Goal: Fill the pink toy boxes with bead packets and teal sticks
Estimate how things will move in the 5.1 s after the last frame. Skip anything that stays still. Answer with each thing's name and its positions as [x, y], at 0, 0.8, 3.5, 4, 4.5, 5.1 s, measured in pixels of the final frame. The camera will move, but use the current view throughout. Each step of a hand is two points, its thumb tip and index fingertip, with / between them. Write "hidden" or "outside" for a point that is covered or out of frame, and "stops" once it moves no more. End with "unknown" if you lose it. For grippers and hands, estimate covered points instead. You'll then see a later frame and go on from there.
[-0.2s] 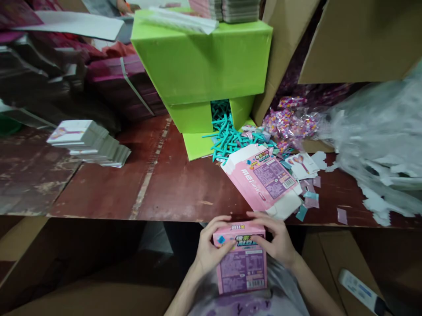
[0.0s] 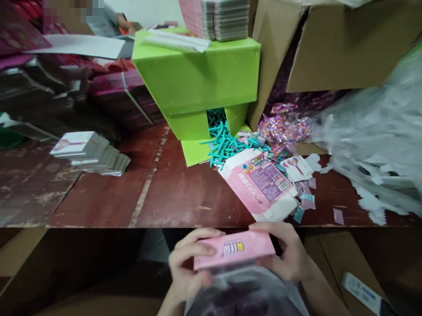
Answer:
pink toy box: [234, 252] [241, 258] [254, 272] [269, 232] [257, 225] [245, 218]
stack of flat pink boxes: [260, 185] [260, 185] [260, 185] [260, 185] [270, 187] [267, 182]
pink toy box: [260, 183] [260, 183] [260, 183] [260, 183] [270, 184] [268, 179]
left hand: [209, 268]/[211, 241] [234, 223]/[230, 208] unknown
right hand: [257, 262]/[252, 230] [303, 169]/[309, 165] [263, 230]/[260, 226] [326, 197]/[311, 191] [275, 178]/[282, 181] [272, 175]/[286, 169]

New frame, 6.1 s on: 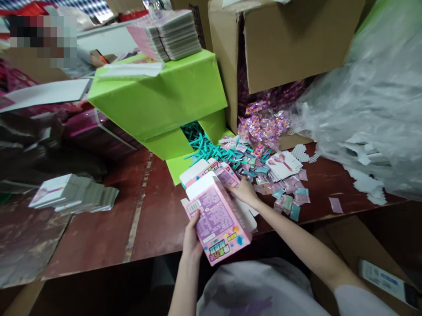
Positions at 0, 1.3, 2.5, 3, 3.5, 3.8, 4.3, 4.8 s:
pink toy box: [216, 221] [166, 307] [287, 249] [251, 219] stops
stack of flat pink boxes: [223, 183] [216, 201] [208, 201] [200, 206] [204, 208] stops
pink toy box: [223, 179] [213, 197] [207, 197] [198, 203] [201, 206] stops
left hand: [203, 211]/[205, 207] [140, 310]/[156, 284] [249, 223]/[259, 214] [236, 214]/[239, 209] [191, 180]/[179, 171] [189, 218]/[167, 203] [177, 140]/[146, 136] [186, 139]/[159, 126]
right hand: [224, 186]/[237, 180] [260, 208]/[258, 203] [301, 250]/[306, 236] [288, 236]/[288, 224] [224, 160]/[214, 158] [198, 156]/[196, 148] [202, 131]/[213, 121] [222, 133]/[220, 122]

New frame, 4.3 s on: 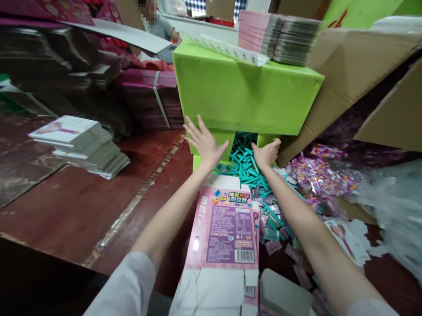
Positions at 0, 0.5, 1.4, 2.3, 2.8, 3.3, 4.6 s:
stack of flat pink boxes: [223, 244] [223, 244] [223, 244] [223, 244] [223, 244] [223, 244] [193, 244]
pink toy box: [221, 241] [221, 241] [221, 241] [221, 241] [221, 241] [221, 241] [191, 238]
green carton flap: [267, 144] [276, 147] [281, 146] [281, 145] [280, 144] [277, 144] [277, 148]
heap of teal sticks: [246, 167] [246, 167] [251, 164] [256, 171] [263, 174] [259, 177] [256, 182]
left hand: [229, 141]/[201, 120] [235, 144]/[218, 116] [269, 163]/[265, 153] [272, 163]/[273, 156] [268, 157]/[267, 151] [285, 182]/[272, 168] [179, 268]/[178, 243]
right hand: [255, 144]/[273, 140] [276, 157]/[279, 143] [283, 161]/[282, 152] unknown

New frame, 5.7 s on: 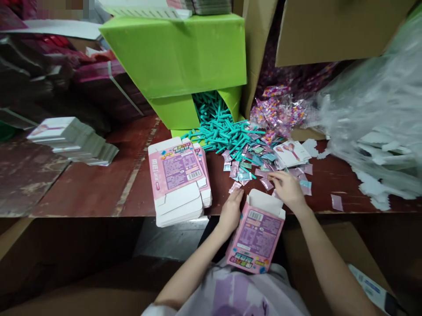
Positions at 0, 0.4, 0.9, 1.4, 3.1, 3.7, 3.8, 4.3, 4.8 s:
pink toy box: [256, 234] [256, 234] [256, 234] [255, 247] [247, 237] stops
teal stick with small sachets: hidden [245, 173] [261, 167] [285, 195] hidden hidden hidden hidden hidden
clear packet of colorful beads: hidden hidden hidden hidden [276, 117] [245, 193] [247, 198] [243, 194] [243, 194]
white plastic pegboard: hidden hidden hidden hidden [357, 148] [295, 167] [286, 170] [320, 168] [319, 148]
small stack of white picture cards: [291, 154] [291, 154] [291, 154] [291, 154] [291, 154] [291, 154] [291, 154] [291, 154] [287, 172]
left hand: [237, 202]/[244, 189] [238, 173]/[241, 171] [242, 180]/[244, 175] [233, 231]/[244, 215] [284, 129]/[291, 130] [233, 191]/[233, 190] [234, 193]/[236, 192] [263, 195]/[258, 182] [277, 180]/[272, 179]
right hand: [272, 179]/[265, 176] [247, 176]/[249, 174] [267, 171]/[266, 169] [292, 196]/[291, 193] [375, 156]/[368, 153] unknown

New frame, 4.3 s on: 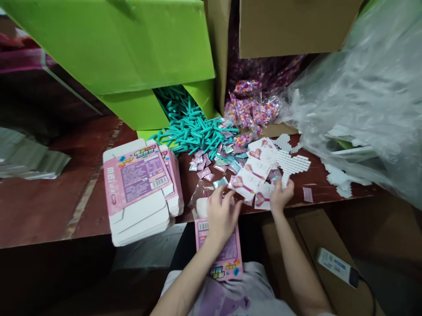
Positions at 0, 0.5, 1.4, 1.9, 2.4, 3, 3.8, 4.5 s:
clear packet of colorful beads: [210, 197] [210, 197] [210, 197] [210, 197] [226, 203] [209, 199] [221, 195] hidden
white plastic pegboard: [290, 164] [288, 145] [285, 109] [273, 128] [280, 149] [241, 174] hidden hidden
small stack of white picture cards: [256, 170] [260, 170] [264, 152] [264, 147] stops
left hand: [234, 197]/[228, 184] [251, 179]/[246, 178] [269, 173]/[249, 148] [265, 161]/[255, 146] [221, 189]/[222, 182] [187, 205]/[198, 200] [201, 183]/[207, 179] [225, 226]/[220, 226]

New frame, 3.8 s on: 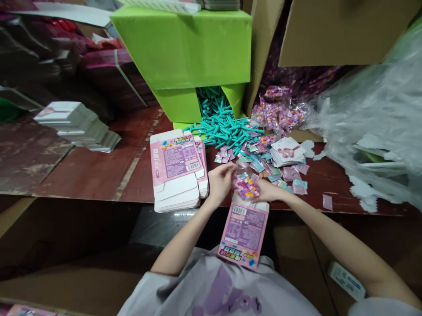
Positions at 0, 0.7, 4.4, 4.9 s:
pink toy box: [176, 166] [176, 166] [230, 192] [246, 189]
white power bank with cable: [347, 282] [347, 282] [353, 302] [352, 315]
left hand: [231, 170]/[236, 168] [247, 213]/[241, 213] [238, 210]/[230, 224] unknown

